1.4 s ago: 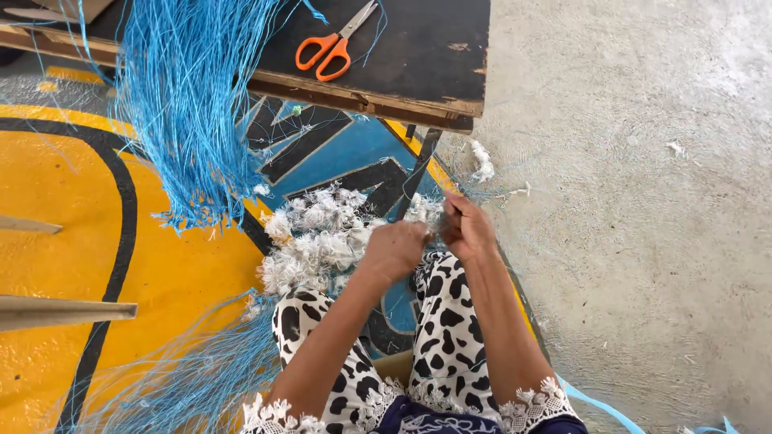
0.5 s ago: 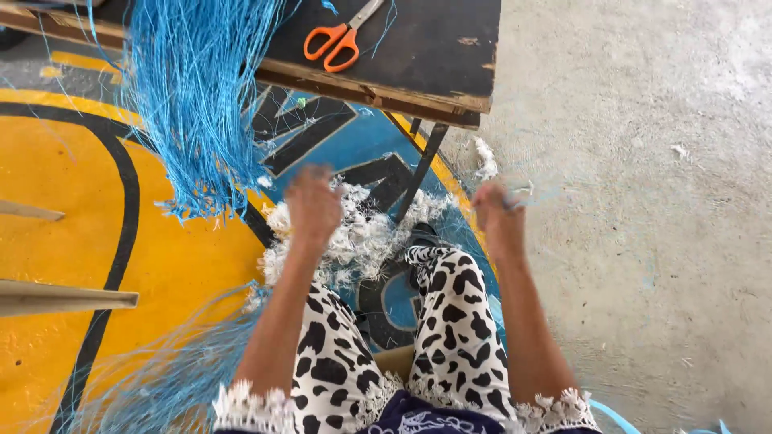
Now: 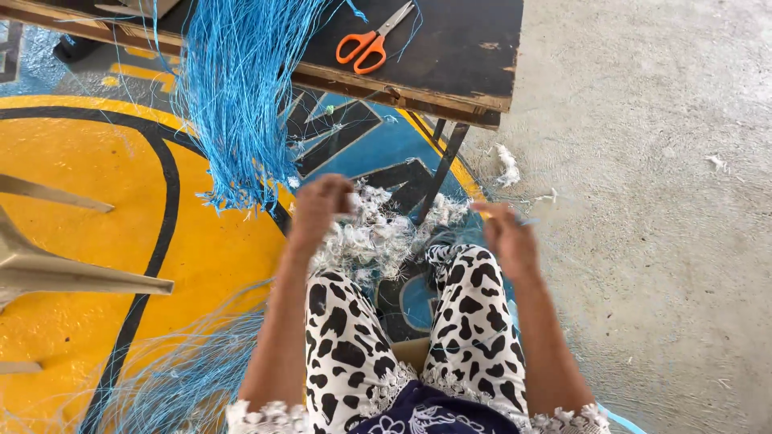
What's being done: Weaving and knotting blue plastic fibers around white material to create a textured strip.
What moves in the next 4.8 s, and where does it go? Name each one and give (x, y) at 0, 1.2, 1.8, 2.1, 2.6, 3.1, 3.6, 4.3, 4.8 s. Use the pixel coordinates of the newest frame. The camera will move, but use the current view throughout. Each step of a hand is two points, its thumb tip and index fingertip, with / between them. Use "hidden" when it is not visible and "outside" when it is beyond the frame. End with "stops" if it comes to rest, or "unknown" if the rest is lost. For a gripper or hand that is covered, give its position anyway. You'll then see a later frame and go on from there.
thin bunch of blue fibers: (507, 217) (433, 217) (455, 213) (448, 221) (402, 271) (375, 242) (387, 239) (377, 243) (434, 259)
left hand: (341, 180)/(354, 189) (372, 259)/(367, 231) (377, 280)/(370, 279) (370, 293)/(366, 282) (405, 287)/(418, 275) (377, 248)/(392, 258) (389, 251)/(406, 258) (383, 249)/(397, 253) (428, 270)/(443, 285)
right hand: (501, 207)/(469, 213) (420, 209)/(410, 240) (437, 202)/(420, 238) (428, 214)/(416, 250) (388, 311)/(396, 315) (414, 245)/(404, 214) (399, 235)/(390, 214) (432, 278)/(418, 227) (439, 262)/(427, 257)

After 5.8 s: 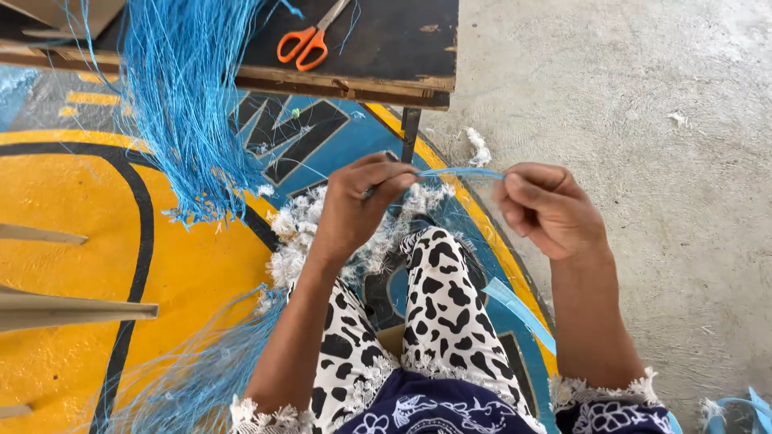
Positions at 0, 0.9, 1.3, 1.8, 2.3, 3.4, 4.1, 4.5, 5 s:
thin bunch of blue fibers: (452, 172) (400, 227) (403, 264) (398, 260) (380, 231) (377, 247) (406, 233) (414, 230) (492, 128)
left hand: (413, 183)/(418, 180) (392, 236)/(390, 252) (404, 276)/(401, 289) (399, 267)/(400, 271) (381, 242)/(380, 245) (381, 260)/(379, 278) (389, 272)/(395, 253) (405, 228)/(408, 223) (417, 146)/(414, 145)
right hand: (501, 193)/(491, 209) (409, 250)/(409, 258) (411, 274)/(411, 271) (405, 256)/(397, 252) (387, 219)/(385, 216) (387, 253)/(388, 248) (411, 215)/(412, 218) (425, 230)/(417, 202) (579, 134)/(573, 150)

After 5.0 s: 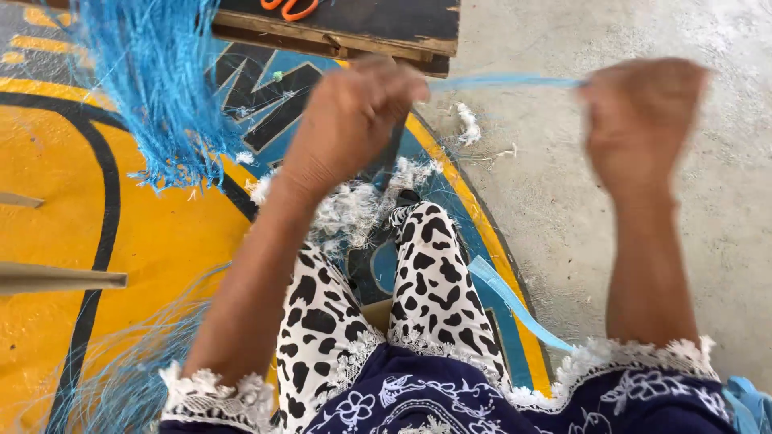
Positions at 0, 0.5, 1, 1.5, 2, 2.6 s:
thin bunch of blue fibers: (501, 81) (423, 92) (146, 338) (117, 347) (101, 389) hidden
left hand: (419, 94)/(415, 93) (98, 154)/(104, 158) outside unknown
right hand: (590, 96)/(582, 113) (673, 103)/(665, 104) (339, 180)/(331, 174) (270, 259)/(259, 260) (256, 274)/(235, 263) (371, 195)/(365, 186)

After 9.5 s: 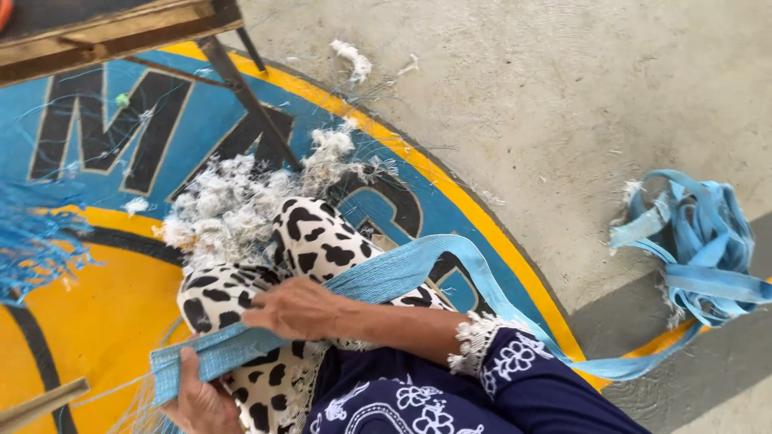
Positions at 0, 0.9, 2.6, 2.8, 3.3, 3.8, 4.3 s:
light blue woven strap: (362, 285) (294, 301) (237, 279) (227, 275) (292, 300) (257, 293) outside
left hand: (189, 349)/(182, 341) (236, 309)/(230, 298) (7, 362)/(4, 350) (18, 355)/(17, 342) (138, 359)/(128, 349) (145, 324)/(147, 311) outside
right hand: (253, 315)/(244, 321) (302, 275)/(297, 276) (420, 224)/(416, 223) (426, 200)/(419, 198) (486, 144)/(484, 142) (403, 233)/(387, 211) (274, 409)/(257, 395)

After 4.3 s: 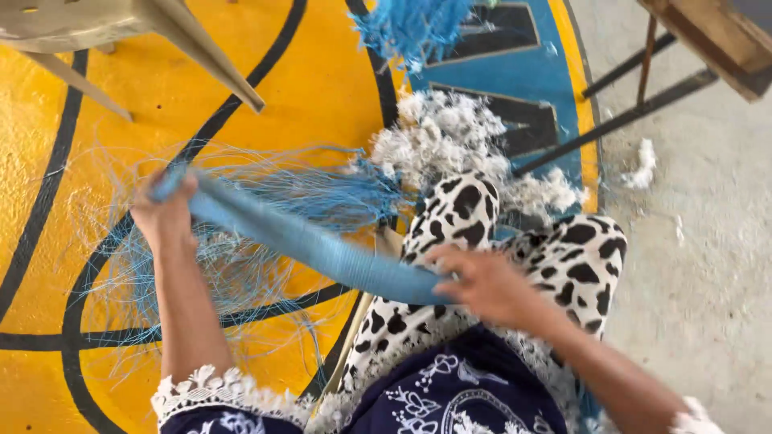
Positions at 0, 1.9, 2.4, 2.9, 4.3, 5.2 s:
light blue woven strap: (314, 247) (665, 335) stops
thin bunch of blue fibers: hidden hidden (356, 160) (500, 173) (509, 179) (511, 196)
left hand: (198, 183)/(164, 179) (348, 246)/(345, 242) (362, 170)/(363, 158) (472, 191)/(477, 176) (497, 166)/(501, 165) (505, 202)/(503, 209)

